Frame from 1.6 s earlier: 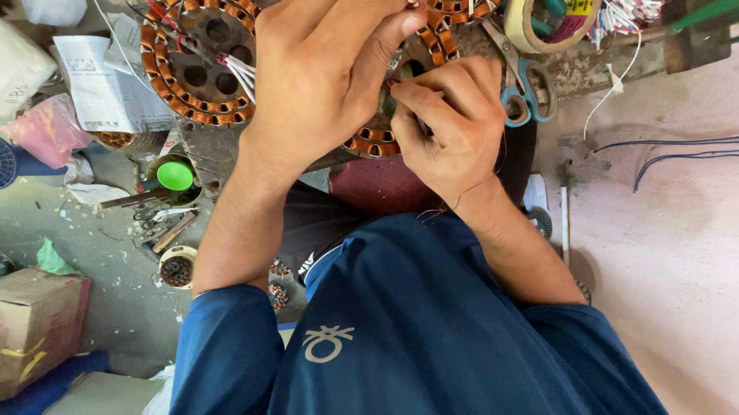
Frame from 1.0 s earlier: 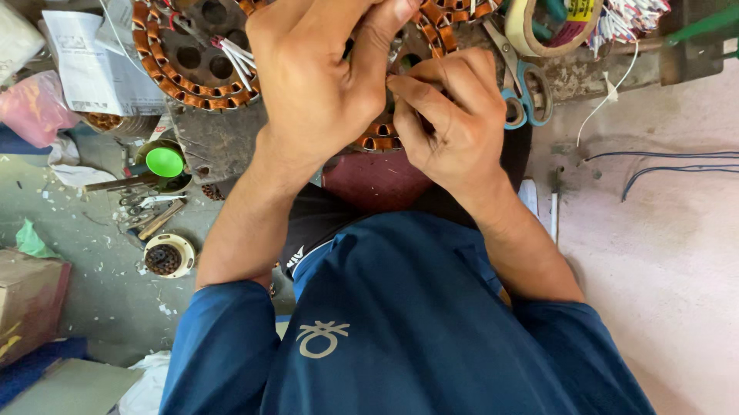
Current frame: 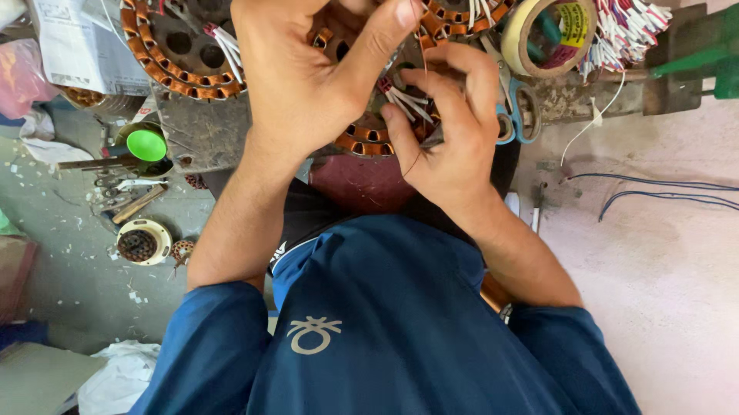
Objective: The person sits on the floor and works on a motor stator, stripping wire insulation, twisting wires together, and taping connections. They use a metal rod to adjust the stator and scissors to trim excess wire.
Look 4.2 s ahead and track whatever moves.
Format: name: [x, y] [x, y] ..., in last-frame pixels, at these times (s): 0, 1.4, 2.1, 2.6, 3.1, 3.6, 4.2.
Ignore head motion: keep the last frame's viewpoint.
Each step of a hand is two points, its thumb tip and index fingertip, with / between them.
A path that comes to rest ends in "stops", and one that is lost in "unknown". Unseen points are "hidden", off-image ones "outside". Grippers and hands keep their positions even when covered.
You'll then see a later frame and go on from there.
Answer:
copper-wound motor stator with shaft and red leads: [369, 71] [352, 79] [347, 75] [351, 81] [346, 82] [338, 86] [341, 97]
left hand: outside/[389, 12] [405, 10]/[398, 6] outside outside [382, 4]/[365, 3] outside/[362, 2] [398, 30]/[394, 20]
right hand: [387, 104]/[402, 76] [377, 148]/[383, 95] [379, 133]/[381, 89] [394, 168]/[402, 117] [375, 167]/[383, 106] [369, 137]/[376, 82] [440, 14]/outside

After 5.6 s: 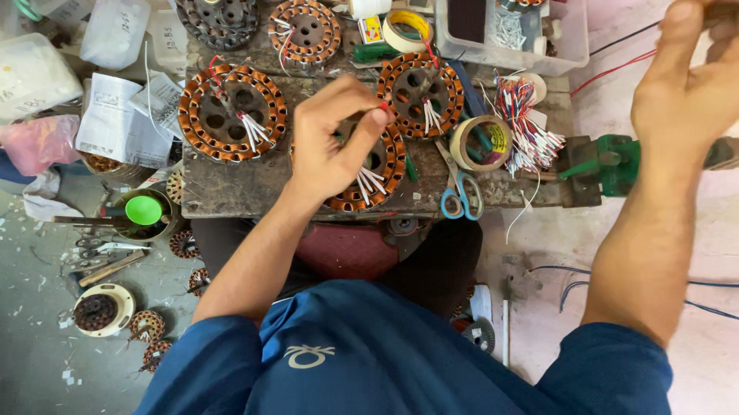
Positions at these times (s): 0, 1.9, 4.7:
left hand: [382, 115]/[385, 116] [367, 143]/[350, 138] [395, 276]/[394, 265]

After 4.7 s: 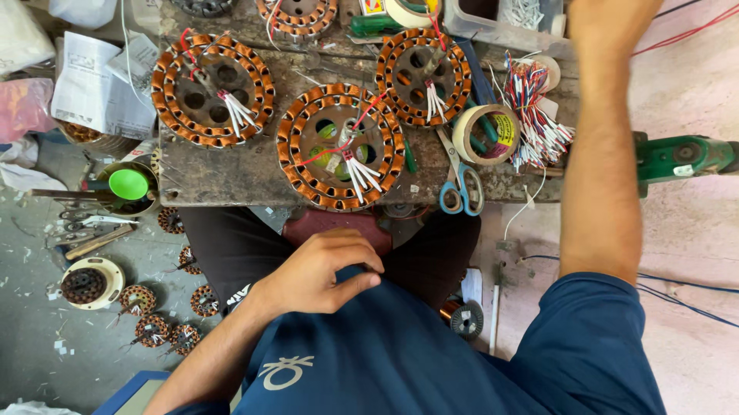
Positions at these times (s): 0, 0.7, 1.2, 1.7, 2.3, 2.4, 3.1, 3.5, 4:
copper-wound motor stator with shaft and red leads: [339, 146] [339, 146] [339, 146] [339, 146] [339, 146] [339, 146] [339, 146] [325, 149] [324, 150]
white thread spool: hidden hidden [443, 142] [449, 243] [402, 167] [402, 167] [402, 167] [402, 167] hidden
left hand: [376, 285]/[375, 273] [300, 315]/[301, 298] [359, 272]/[341, 226] [404, 290]/[395, 280] [374, 246]/[360, 243] [371, 246]/[358, 240] [348, 220]/[320, 209] [309, 172]/[334, 157] [321, 165]/[333, 160]

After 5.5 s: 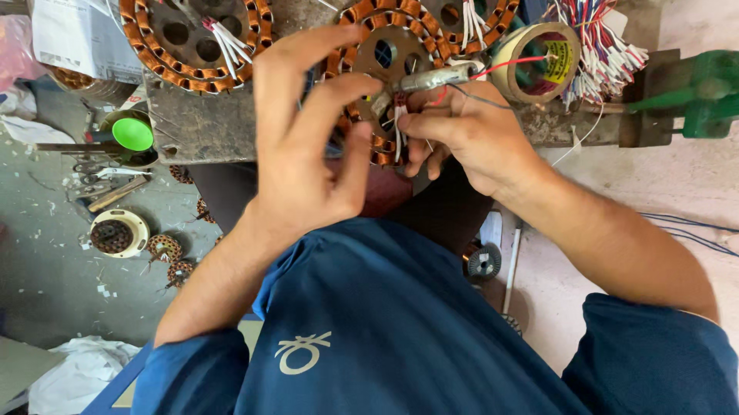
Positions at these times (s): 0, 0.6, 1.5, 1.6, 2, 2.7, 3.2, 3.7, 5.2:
copper-wound motor stator with shaft and red leads: [385, 81] [405, 78] [306, 78] [301, 80] [316, 101] [297, 102] [302, 106] [303, 99] [360, 76]
left hand: [357, 129]/[360, 104] [372, 137]/[370, 133] [309, 133]/[305, 108] [311, 135]/[308, 113] [321, 154]/[325, 134] [309, 185]/[303, 145] [294, 199]/[306, 158] [272, 146]/[215, 88] [362, 131]/[345, 112]
right hand: [408, 122]/[403, 124] [432, 128]/[417, 120] [318, 102]/[321, 87] [308, 112]/[310, 96] [305, 133]/[302, 115] [290, 141]/[286, 136] [305, 138]/[296, 135] [319, 129]/[315, 121] [445, 80]/[446, 85]

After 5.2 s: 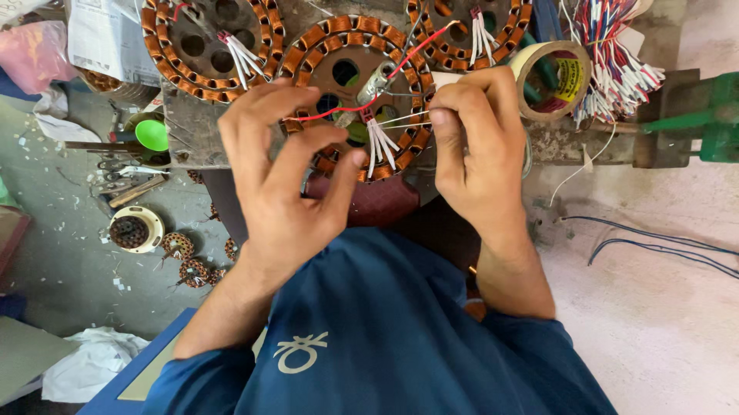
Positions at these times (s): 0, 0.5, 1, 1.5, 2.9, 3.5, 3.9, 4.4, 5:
copper-wound motor stator with shaft and red leads: [356, 97] [357, 95] [361, 96] [366, 94] [367, 90] stops
blue-handled scissors: [527, 156] [527, 156] [527, 156] [527, 156] [527, 156] [440, 186] [484, 270] [418, 270] [437, 305]
left hand: [354, 152]/[335, 135] [378, 122]/[389, 100] [379, 119]/[377, 108] [394, 131]/[397, 122] [393, 145]/[391, 142] [387, 135]/[384, 129] [387, 135]/[386, 129] [394, 145]/[398, 137] [402, 149]/[404, 140]
right hand: [437, 104]/[438, 108] [424, 116]/[430, 111] [417, 119]/[425, 116] [411, 136]/[420, 129] [540, 181]/[550, 173] [433, 179]/[432, 176] [483, 245]/[445, 232] [412, 247]/[407, 244] [441, 331]/[440, 322]

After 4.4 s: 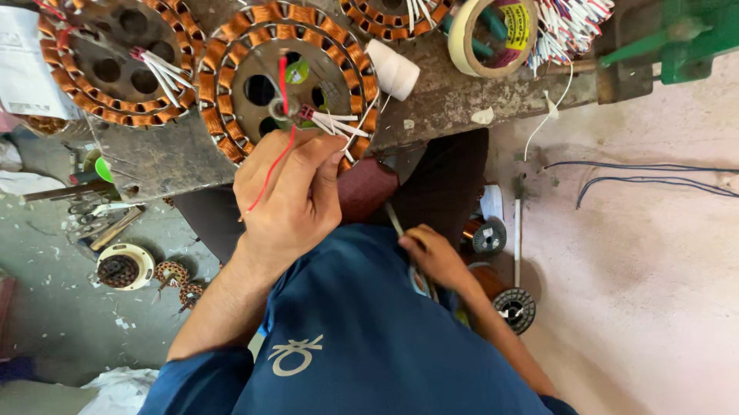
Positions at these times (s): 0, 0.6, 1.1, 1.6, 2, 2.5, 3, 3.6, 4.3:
copper-wound motor stator with shaft and red leads: [288, 90] [288, 91] [283, 97] [285, 102] stops
blue-handled scissors: [411, 256] [439, 286] [419, 260] [386, 237] [396, 228] [393, 225] [397, 215] [490, 145] [452, 115]
left hand: [338, 146]/[335, 139] [347, 149]/[341, 142] [349, 153]/[342, 145] [341, 156]/[339, 153] [350, 155]/[340, 150] [346, 157]/[345, 147] [350, 159]/[343, 149] [330, 163]/[327, 159] [311, 159]/[305, 156]
right hand: [401, 234]/[396, 231] [449, 309]/[447, 300] [453, 311]/[424, 271] [393, 270]/[407, 232] [410, 246]/[425, 216] [409, 254]/[427, 214] [414, 239]/[426, 204] [504, 170]/[526, 153] [485, 132]/[465, 113]

